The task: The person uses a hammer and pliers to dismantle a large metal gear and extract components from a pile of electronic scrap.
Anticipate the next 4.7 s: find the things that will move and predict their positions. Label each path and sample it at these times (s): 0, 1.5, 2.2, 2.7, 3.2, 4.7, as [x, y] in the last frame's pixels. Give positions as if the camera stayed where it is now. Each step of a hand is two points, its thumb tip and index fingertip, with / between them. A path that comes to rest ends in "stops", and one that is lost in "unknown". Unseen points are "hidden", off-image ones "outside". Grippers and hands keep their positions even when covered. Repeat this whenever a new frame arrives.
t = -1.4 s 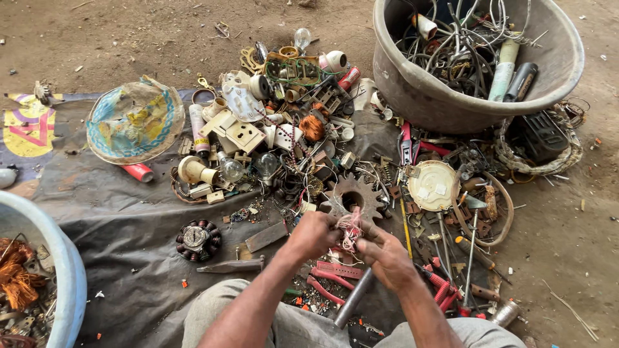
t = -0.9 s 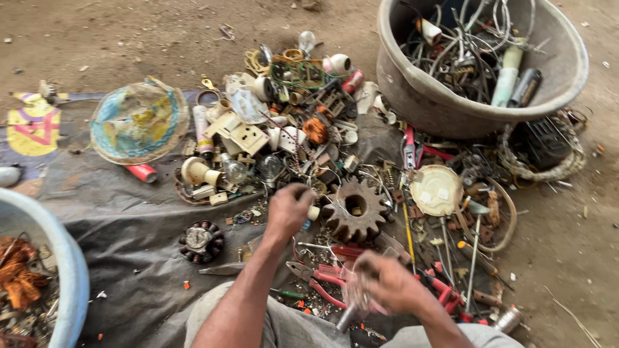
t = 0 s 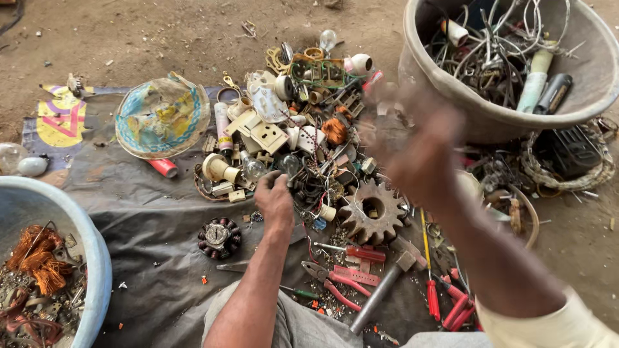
cream plastic bulb holder: [327, 212] [402, 244] [392, 257] [370, 232] [336, 191] [336, 191]
left hand: [287, 177]/[284, 172] [336, 231]/[339, 225] [368, 233]/[357, 238] [273, 167]/[276, 171] [326, 199]/[332, 192] [337, 206]/[327, 199]
right hand: [378, 131]/[386, 106] [385, 255]/[389, 229] [356, 260]/[360, 252] [353, 286]/[352, 264] [340, 243]/[341, 223] [370, 238]/[376, 212]

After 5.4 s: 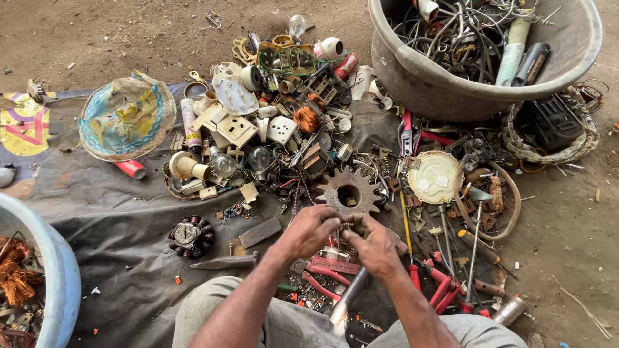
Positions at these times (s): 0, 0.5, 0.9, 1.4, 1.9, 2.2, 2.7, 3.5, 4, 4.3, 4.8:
small tangle of thin wire strands: [343, 228] [334, 242] [341, 249] [352, 238] [359, 233] [347, 230] [343, 224] [335, 221] [326, 235] [319, 240] [319, 232]
left hand: [337, 220]/[335, 223] [322, 190]/[319, 187] [295, 180]/[292, 182] [301, 209]/[307, 207] [287, 189]/[291, 191] [262, 176]/[269, 183] [151, 200]/[126, 192] [315, 232]/[315, 227] [319, 228]/[323, 224] [317, 235]/[315, 220] [314, 221]/[316, 208]
right hand: [344, 234]/[341, 221] [337, 236]/[332, 217] [349, 247]/[337, 236] [357, 230]/[350, 219] [363, 220]/[357, 211] [353, 223]/[347, 215] [356, 227]/[343, 211] [341, 226]/[343, 224] [338, 243]/[339, 213] [326, 250]/[318, 246] [332, 247]/[323, 238]

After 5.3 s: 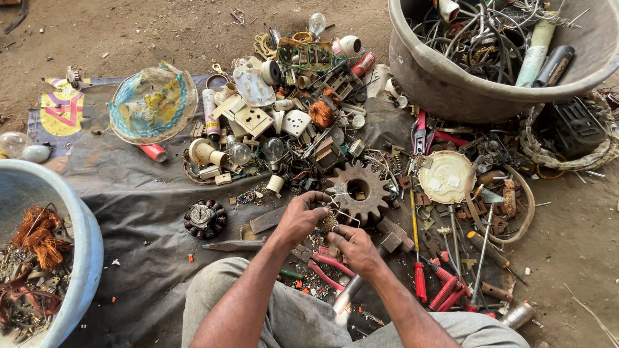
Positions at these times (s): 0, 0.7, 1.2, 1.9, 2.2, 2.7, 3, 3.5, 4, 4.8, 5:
red-handled pliers: [323, 265] [323, 265] [323, 265] [323, 263] [351, 248] [330, 244] [329, 243] [328, 242] [330, 241] [338, 237] [332, 240]
small tangle of thin wire strands: [327, 222] [317, 202] hidden hidden hidden hidden hidden hidden hidden hidden hidden
left hand: [329, 211]/[331, 202] [314, 195]/[316, 189] [301, 182]/[290, 168] [304, 179]/[305, 175] [314, 183]/[316, 179] [317, 184]/[317, 182] [315, 181]/[315, 180] [315, 183]/[315, 182] [317, 185]/[315, 184] [319, 189]/[318, 201] [313, 178]/[311, 205]
right hand: [330, 234]/[329, 245] [357, 221]/[343, 220] [351, 227]/[349, 211] [336, 273]/[342, 270] [347, 272]/[344, 244] [334, 273]/[336, 260] [330, 273]/[335, 261] [332, 272]/[336, 260] [327, 270]/[332, 263] [334, 266]/[336, 258] [329, 273]/[329, 262]

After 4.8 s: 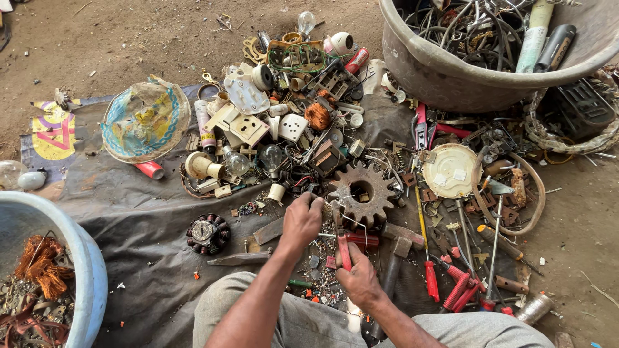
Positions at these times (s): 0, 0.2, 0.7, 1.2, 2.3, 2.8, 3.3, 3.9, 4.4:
red-handled pliers: [342, 244] [336, 249] [332, 261] [336, 265] [341, 270] [337, 263] [337, 259] stops
left hand: [319, 196]/[320, 208] [313, 185]/[313, 212] [303, 182]/[307, 207] [325, 185]/[317, 197] [306, 176]/[301, 179] [325, 187]/[324, 181] [334, 196]/[333, 190] [333, 198]/[333, 192] [312, 185]/[310, 182]
right hand: [341, 274]/[342, 266] [337, 282]/[336, 270] [342, 302]/[333, 278] [345, 295]/[329, 270] [344, 297]/[340, 288] [347, 302]/[331, 278] [346, 299]/[335, 282] [344, 297]/[339, 282] [341, 301]/[336, 287]

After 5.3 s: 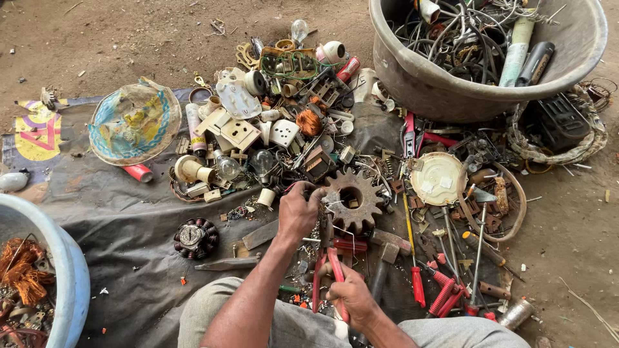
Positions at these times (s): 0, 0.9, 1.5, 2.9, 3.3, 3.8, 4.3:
red-handled pliers: [327, 257] [329, 265] [322, 278] [338, 274] stops
small tangle of thin wire strands: hidden hidden [308, 188] [333, 221] [348, 238] [505, 26] hidden
left hand: [322, 190]/[315, 191] [291, 181]/[290, 178] [301, 178]/[307, 180] [330, 223]/[329, 216] [322, 212]/[318, 197] [289, 174]/[287, 170] [291, 174]/[289, 171]
right hand: [332, 293]/[321, 275] [331, 311]/[324, 290] [325, 302]/[327, 284] [356, 239]/[359, 231] [358, 239]/[356, 232] [425, 145]/[420, 142] [355, 166]/[358, 144]

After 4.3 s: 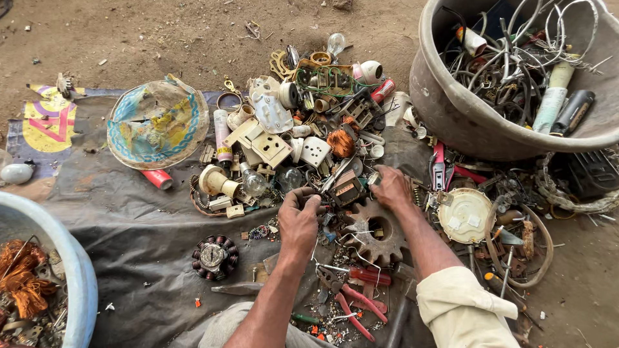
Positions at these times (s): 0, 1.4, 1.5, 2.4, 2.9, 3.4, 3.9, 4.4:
small silvery switch component: [373, 179] [370, 242] [371, 248] hidden hidden hidden hidden hidden
left hand: [316, 196]/[313, 191] [372, 244]/[375, 242] [370, 240]/[375, 241] [310, 229]/[307, 227] [317, 211]/[311, 202] [346, 222]/[343, 217] [346, 232]/[349, 232] [353, 225]/[356, 220]
right hand: [372, 186]/[377, 164] [366, 266]/[378, 246] [366, 268]/[380, 249] outside [422, 286]/[419, 270] [382, 254]/[381, 239] [354, 275]/[359, 254] [350, 283]/[352, 279]

